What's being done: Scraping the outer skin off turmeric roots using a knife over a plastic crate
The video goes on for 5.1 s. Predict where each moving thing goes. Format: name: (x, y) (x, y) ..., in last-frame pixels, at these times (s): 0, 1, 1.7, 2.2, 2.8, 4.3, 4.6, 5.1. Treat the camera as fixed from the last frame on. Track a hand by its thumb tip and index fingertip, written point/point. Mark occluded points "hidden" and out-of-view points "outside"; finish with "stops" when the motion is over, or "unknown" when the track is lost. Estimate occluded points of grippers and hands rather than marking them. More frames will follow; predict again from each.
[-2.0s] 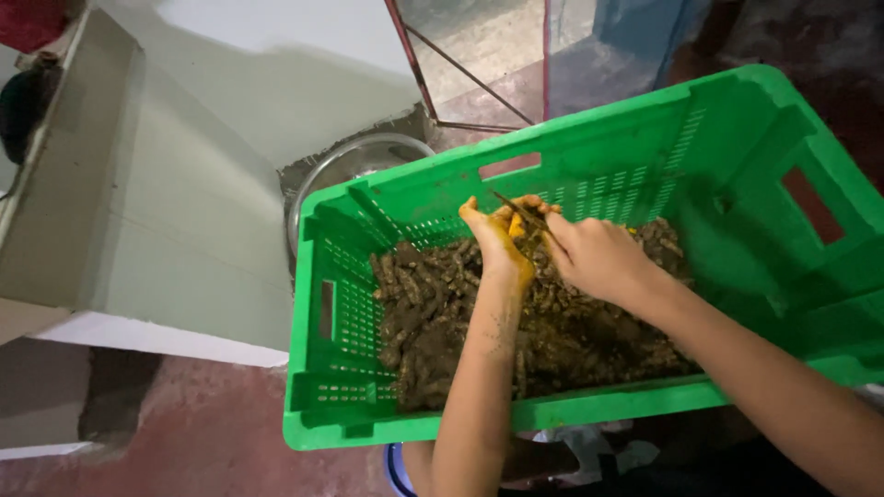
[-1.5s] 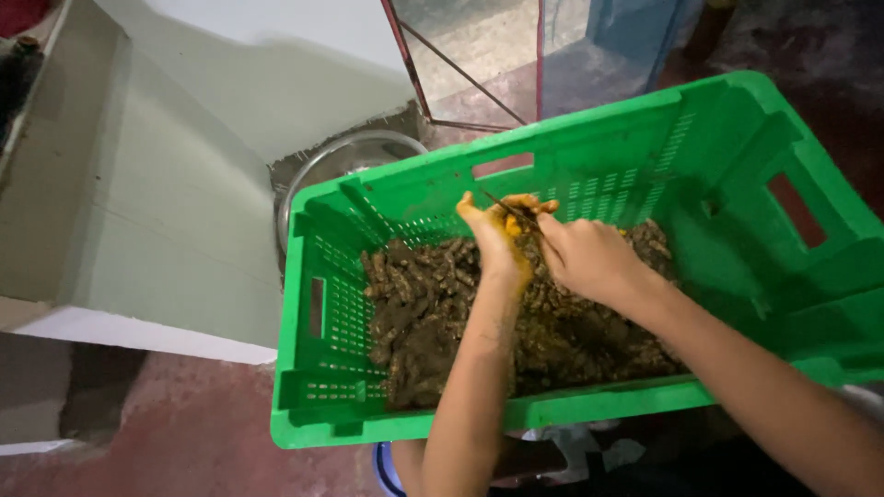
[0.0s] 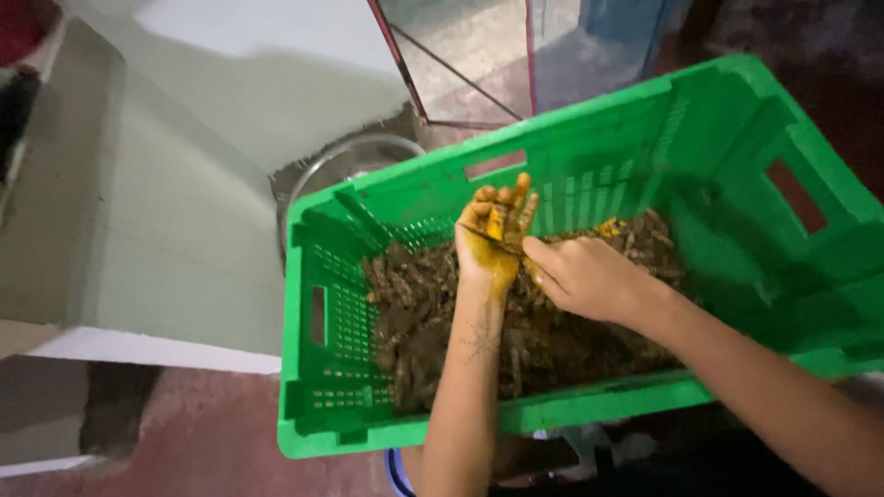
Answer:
small knife: (503, 246) (502, 251) (497, 252) (527, 203) (520, 209) (553, 180) (578, 166) (554, 197)
turmeric root piece: (496, 224) (502, 227) (503, 243) (511, 210) (504, 213) (534, 202) (553, 198) (552, 197)
left hand: (492, 207)/(496, 195) (509, 200)/(505, 171) (486, 197)/(495, 172) (504, 195)/(520, 173) (437, 193)/(485, 165) (511, 184)/(533, 181) (551, 199)/(561, 186) (555, 204)/(565, 191)
right hand: (543, 269)/(524, 240) (535, 270)/(515, 239) (519, 270)/(535, 279) (544, 237)/(538, 231) (544, 244)/(541, 220) (549, 222)/(552, 194) (576, 185)/(569, 179) (577, 205)/(583, 169)

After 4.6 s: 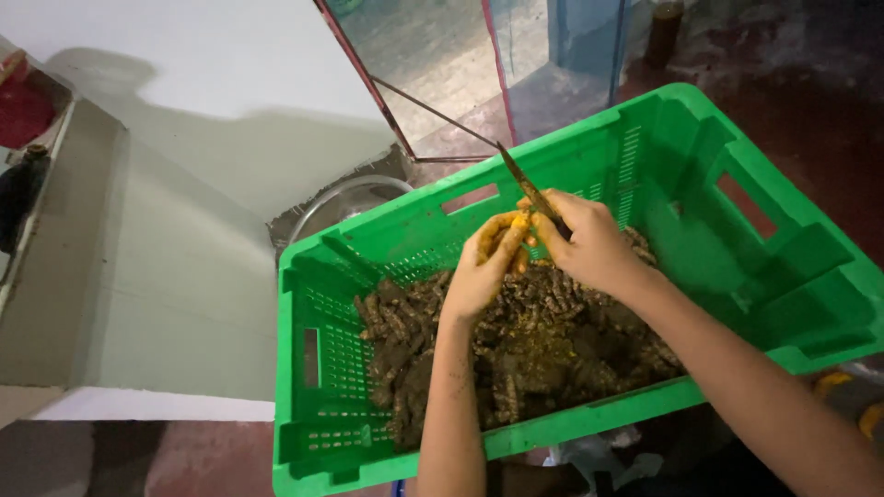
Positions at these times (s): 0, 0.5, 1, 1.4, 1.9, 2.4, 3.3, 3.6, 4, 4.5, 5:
small knife: (533, 195) (514, 226) (514, 248) (516, 246) (519, 244) (530, 225) (516, 255) (510, 265) (513, 257) stops
turmeric root piece: (518, 225) (515, 224) (509, 237) (513, 235) (510, 237) (507, 240) (512, 238) stops
left hand: (516, 226)/(525, 213) (517, 231)/(527, 218) (507, 251)/(516, 233) (511, 249)/(516, 228) (504, 253)/(504, 224) (520, 246)/(515, 224) (515, 252)/(512, 235) (511, 252)/(507, 227) (517, 260)/(514, 230) (517, 260)/(514, 233) (513, 250)/(515, 234)
right hand: (534, 213)/(527, 207) (535, 231)/(538, 197) (522, 249)/(501, 216) (520, 256)/(507, 215) (522, 253)/(510, 217) (549, 232)/(540, 176) (526, 266)/(521, 196) (520, 273)/(513, 215) (523, 274)/(521, 223) (525, 269)/(521, 224) (534, 262)/(525, 188)

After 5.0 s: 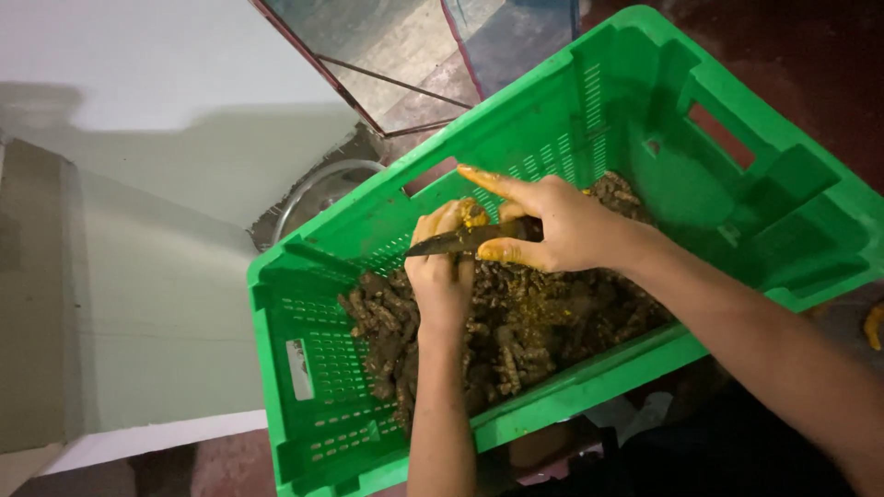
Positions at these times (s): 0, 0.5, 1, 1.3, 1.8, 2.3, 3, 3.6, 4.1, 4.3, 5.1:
small knife: (467, 240) (466, 231) (494, 199) (490, 173) (518, 194) (459, 210) (442, 248) (429, 273) (439, 224) (444, 229) (440, 243)
turmeric root piece: (472, 217) (471, 216) (471, 226) (422, 206) (422, 209) (430, 231) (430, 242) (428, 252) (433, 237) (437, 238) (435, 251)
left hand: (471, 229)/(468, 213) (464, 231)/(461, 209) (471, 228)/(468, 211) (440, 203)/(438, 180) (399, 199)/(405, 185) (421, 208)/(430, 215) (409, 224)/(413, 221) (401, 230)/(413, 230) (427, 217)/(417, 196) (429, 223)/(431, 190) (422, 226)/(417, 216)
right hand: (483, 247)/(463, 164) (475, 239)/(457, 202) (508, 214)/(487, 203) (499, 179)/(501, 161) (528, 212)/(495, 171) (488, 218)/(473, 208) (469, 264)/(437, 246) (468, 280)/(436, 263) (469, 243)/(464, 230) (468, 247)/(464, 235) (474, 253)/(449, 234)

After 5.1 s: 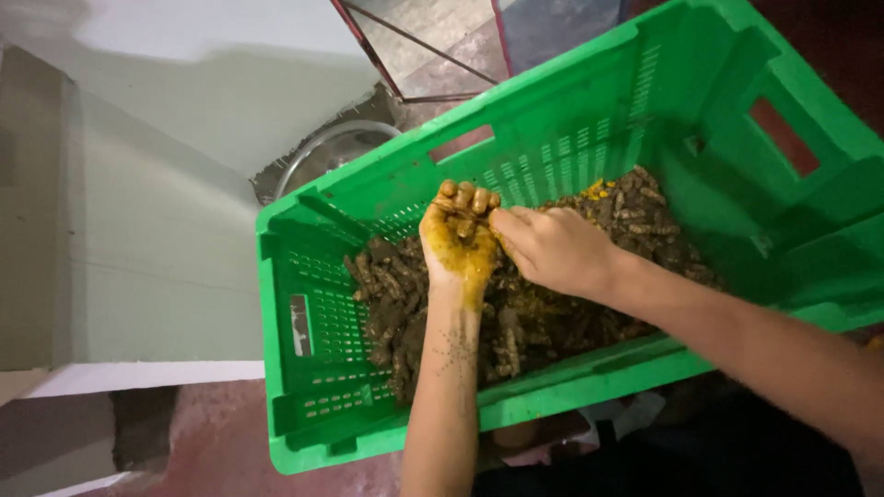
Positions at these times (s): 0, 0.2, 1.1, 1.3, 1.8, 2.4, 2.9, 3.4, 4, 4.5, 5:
small knife: (472, 217) (460, 242) (480, 211) (466, 230) (463, 243) (464, 238) (478, 214) (476, 221) (488, 198) (479, 208) (469, 234)
turmeric root piece: (464, 225) (461, 221) (466, 214) (464, 217) (467, 220) (459, 207) (465, 208) stops
left hand: (454, 197)/(450, 185) (448, 201)/(441, 191) (450, 190)/(442, 195) (451, 192)/(445, 195) (446, 195)/(440, 190) (443, 187)/(457, 182) (458, 179)/(468, 179) (456, 187)/(464, 187) (466, 182)/(476, 151) (462, 179)/(485, 153) (457, 187)/(466, 193)
right hand: (507, 232)/(483, 208) (502, 250)/(481, 235) (508, 239)/(485, 222) (507, 247)/(485, 224) (507, 254)/(469, 229) (506, 258)/(491, 243) (510, 236)/(493, 209) (505, 246)/(489, 220) (515, 219)/(503, 196) (511, 227)/(489, 194) (501, 253)/(483, 230)

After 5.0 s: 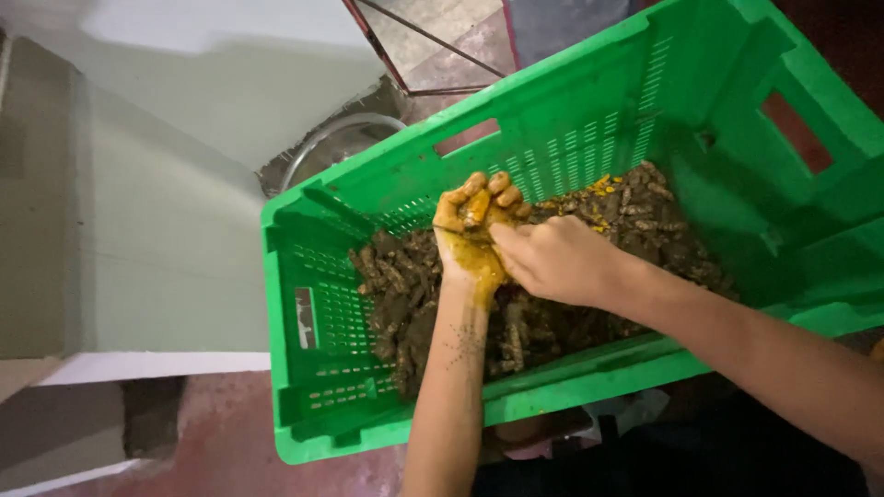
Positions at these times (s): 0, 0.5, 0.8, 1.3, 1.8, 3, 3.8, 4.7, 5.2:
small knife: (475, 236) (478, 242) (475, 241) (480, 214) (473, 248) (490, 197) (475, 243) (484, 214) (475, 228)
left hand: (463, 189)/(472, 195) (465, 195)/(473, 197) (460, 194)/(467, 199) (466, 185)/(471, 166) (453, 191)/(458, 199) (476, 179)/(467, 169) (419, 192)/(455, 183) (464, 184)/(464, 171) (423, 181)/(468, 175)
right hand: (507, 256)/(488, 232) (510, 251)/(488, 230) (508, 251)/(490, 226) (515, 234)/(493, 205) (509, 259)/(502, 243) (517, 222)/(506, 201) (503, 262)/(487, 237) (513, 239)/(496, 210) (507, 250)/(491, 227)

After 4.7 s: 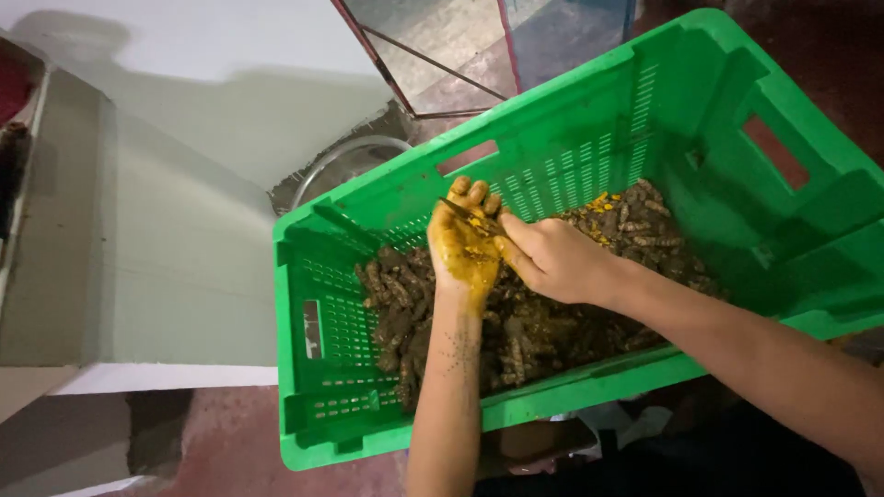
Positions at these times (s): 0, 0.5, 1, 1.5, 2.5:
small knife: (481, 222) (473, 237) (530, 174) (553, 148) hidden
turmeric root piece: (478, 217) (481, 217) (499, 216) (532, 209) hidden
left hand: (462, 195)/(463, 183) (424, 193)/(466, 187) (514, 221)/(488, 170) (543, 226)/(538, 193) (446, 243)/(443, 237)
right hand: (508, 246)/(492, 219) (503, 257)/(489, 236) (523, 213)/(530, 195) (535, 203)/(549, 196) unknown

